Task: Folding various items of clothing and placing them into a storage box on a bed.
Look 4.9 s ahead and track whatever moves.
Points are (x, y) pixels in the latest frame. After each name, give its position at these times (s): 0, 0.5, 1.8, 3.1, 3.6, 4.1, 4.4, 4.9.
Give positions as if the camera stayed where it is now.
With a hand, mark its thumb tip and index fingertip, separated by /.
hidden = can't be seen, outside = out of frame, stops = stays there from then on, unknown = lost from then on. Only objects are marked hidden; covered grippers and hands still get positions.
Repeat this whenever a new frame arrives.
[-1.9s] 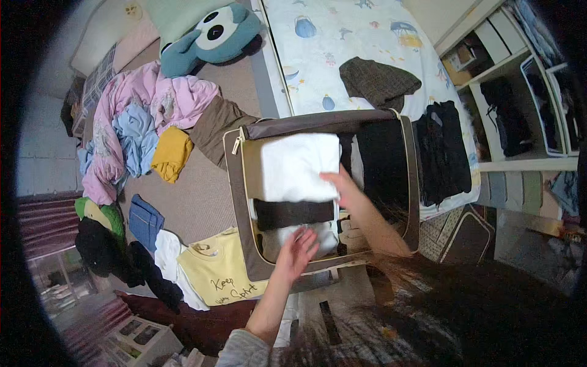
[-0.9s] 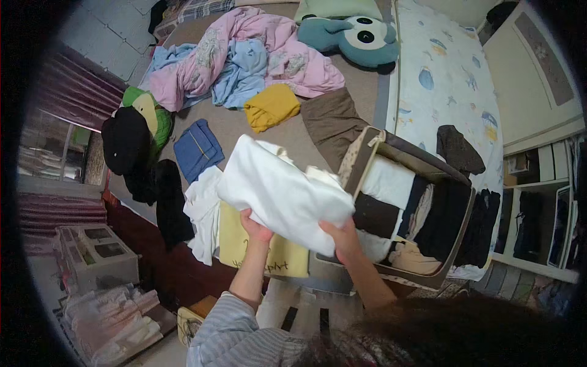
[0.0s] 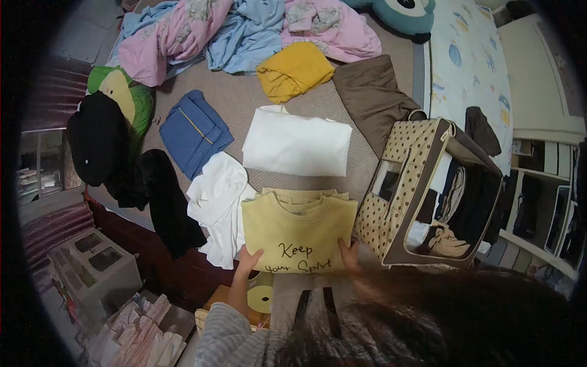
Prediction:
thick folded white sweater: (296, 144) (296, 144) (296, 144) (296, 144) (306, 135) (340, 177) (421, 223) (438, 219)
yellow sweatshirt with black lettering: (298, 232) (296, 256) (423, 184) (433, 183) (430, 209) stops
left hand: (261, 249)/(255, 241) (247, 275)/(249, 264) (378, 160)/(365, 156) (424, 210)/(424, 192) (294, 147)/(297, 142) (315, 201)/(321, 185) (418, 259)/(417, 238) (420, 233)/(417, 226)
right hand: (343, 242)/(354, 237) (336, 271)/(336, 252) (447, 191)/(445, 187) (416, 224)/(427, 200) (401, 268)/(410, 252) (408, 286)/(421, 247) (404, 291)/(411, 267) (452, 226)/(443, 219)

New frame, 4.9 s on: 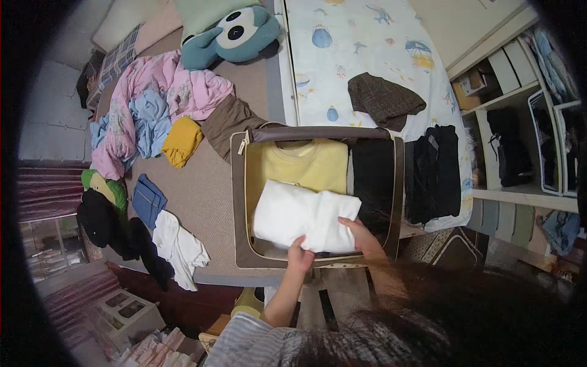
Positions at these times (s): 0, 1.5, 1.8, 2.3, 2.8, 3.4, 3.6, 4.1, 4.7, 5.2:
thick folded white sweater: (305, 217) (298, 167) (296, 167) (301, 168) stops
thin white top: (179, 248) (179, 248) (179, 248) (179, 248) (174, 245) (221, 309) (237, 324) outside (217, 366) outside
left hand: (298, 235)/(302, 228) (286, 191)/(274, 178) (284, 163)/(272, 146) (210, 238)/(200, 229) (188, 246)/(186, 246) (218, 340)/(215, 326) (247, 358)/(249, 345) outside/(166, 351) (217, 365)/(209, 352) outside
right hand: (339, 218)/(337, 213) (316, 171)/(322, 153) (300, 175)/(302, 152) (274, 282)/(267, 272) (249, 302)/(244, 292) (241, 309)/(236, 294) (246, 347)/(239, 335) outside/(312, 361) outside (241, 358)/(221, 335)

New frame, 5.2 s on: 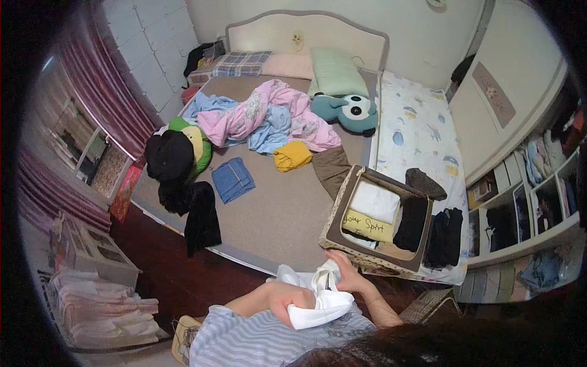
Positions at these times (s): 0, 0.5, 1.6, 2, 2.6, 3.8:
thin white top: (321, 299) (309, 257) (329, 271) (323, 267) (321, 248) (339, 254)
left hand: (295, 328)/(290, 316) (258, 264)/(257, 257) (269, 266)/(277, 262) (263, 256)/(258, 258) (317, 255)/(322, 248) (330, 245)/(327, 238)
right hand: (327, 285)/(327, 256) (363, 254)/(358, 246) (372, 281)/(369, 268) (356, 280)/(358, 276) (323, 261)/(325, 257) (340, 259)/(354, 249)

